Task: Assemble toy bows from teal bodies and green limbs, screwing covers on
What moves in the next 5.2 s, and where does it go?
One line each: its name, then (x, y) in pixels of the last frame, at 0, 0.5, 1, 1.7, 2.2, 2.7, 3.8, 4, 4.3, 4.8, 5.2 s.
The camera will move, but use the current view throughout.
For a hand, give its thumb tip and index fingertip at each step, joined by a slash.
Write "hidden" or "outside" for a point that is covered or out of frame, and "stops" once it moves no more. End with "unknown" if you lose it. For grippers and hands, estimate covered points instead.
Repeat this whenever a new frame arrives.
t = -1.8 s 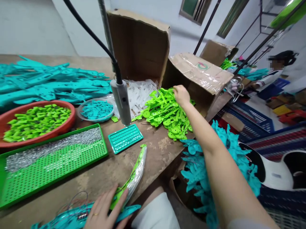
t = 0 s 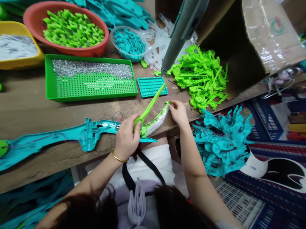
teal toy bow body with green limbs: (89, 135) (89, 135) (91, 133) (94, 133) (89, 136) (86, 140) (78, 137) (80, 135) (72, 139) (76, 137) (88, 126)
green plastic limb cover: (151, 104) (154, 115) (163, 118) (152, 120) (156, 119) (157, 119) (169, 116) (171, 118) (175, 119) (178, 119) (178, 115)
left hand: (139, 123)/(140, 115) (145, 126)/(142, 113) (136, 139)/(137, 130) (139, 143)/(135, 130) (148, 142)/(147, 131) (141, 142)/(147, 135) (158, 128)/(153, 130) (154, 134)/(147, 130) (153, 134)/(147, 134) (150, 131)/(144, 130) (152, 129)/(149, 127)
right hand: (169, 105)/(168, 102) (157, 126)/(156, 110) (148, 138)/(147, 118) (137, 140)/(137, 121) (167, 104)/(169, 99) (170, 103)/(173, 102) (157, 123)/(159, 122) (160, 123)/(161, 120) (153, 133)/(155, 125) (153, 133)/(155, 126) (149, 138)/(150, 131)

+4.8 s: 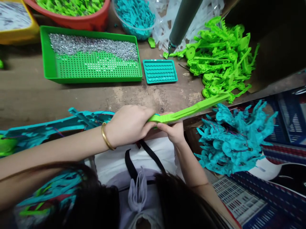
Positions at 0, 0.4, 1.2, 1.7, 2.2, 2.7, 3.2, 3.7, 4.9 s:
teal toy bow body with green limbs: (84, 121) (93, 112) (107, 119) (104, 125) (105, 125) (104, 128) (110, 126) (109, 123) (112, 117)
green plastic limb cover: (187, 111) (188, 106) (177, 109) stops
left hand: (154, 122)/(147, 120) (156, 120)/(153, 117) (162, 122)/(159, 118) (90, 130)/(92, 126) (90, 127)/(95, 123) (110, 114)/(128, 105) (123, 120)/(130, 118) (123, 129)/(125, 117) (116, 122)/(121, 122)
right hand: (156, 124)/(159, 117) (152, 130)/(154, 122) (201, 81)/(191, 88) (130, 119)/(129, 116) (122, 108)/(123, 104) (129, 132)/(120, 130) (134, 133)/(126, 131) (130, 125)/(125, 124) (120, 108)/(118, 108)

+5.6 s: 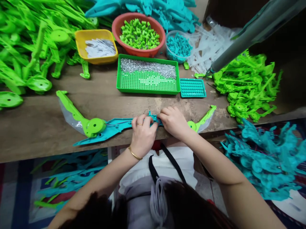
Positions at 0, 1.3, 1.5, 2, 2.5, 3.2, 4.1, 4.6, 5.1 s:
left hand: (156, 126)/(157, 126) (159, 126)/(162, 124) (159, 126)/(161, 124) (159, 126)/(161, 124) (159, 125)/(163, 120) (158, 125)/(163, 118) (157, 125)/(164, 120) (157, 125)/(164, 120) (167, 126)/(173, 121)
right hand: (160, 118)/(159, 120) (166, 122)/(166, 123) (165, 123)/(165, 122) (165, 118)/(165, 121) (167, 121)/(164, 120) (166, 120)/(163, 121) (165, 119)/(166, 120) (170, 121)/(168, 117) (175, 126)/(173, 124)

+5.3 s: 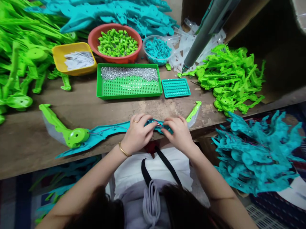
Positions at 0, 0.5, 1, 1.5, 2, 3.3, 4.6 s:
right hand: (162, 129)/(161, 126) (162, 129)/(161, 130) (158, 125)/(157, 125) (157, 125)/(155, 125) (160, 131)/(154, 127) (166, 127)/(165, 126) (165, 129)/(164, 130)

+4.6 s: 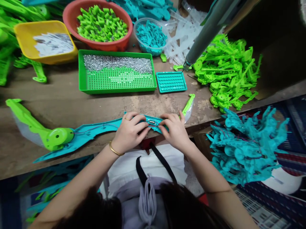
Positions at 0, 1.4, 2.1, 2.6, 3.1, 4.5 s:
left hand: (148, 128)/(149, 127) (147, 126)/(149, 121) (148, 125)/(148, 120) (147, 125)/(149, 120) (148, 126)/(150, 119) (101, 134)/(104, 130)
right hand: (159, 126)/(159, 127) (161, 128)/(160, 128) (161, 126)/(160, 126) (162, 129)/(161, 126) (166, 128)/(164, 121) (124, 126)/(125, 127)

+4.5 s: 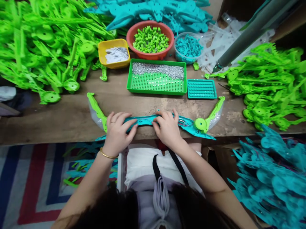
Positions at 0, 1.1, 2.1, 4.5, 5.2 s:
left hand: (135, 125)/(137, 123) (133, 121)/(137, 121) (152, 131)/(152, 123) (105, 153)/(106, 154) (121, 128)/(120, 118)
right hand: (152, 122)/(152, 124) (151, 121)/(149, 122) (171, 122)/(170, 122) (148, 149)/(151, 146) (171, 124)/(177, 112)

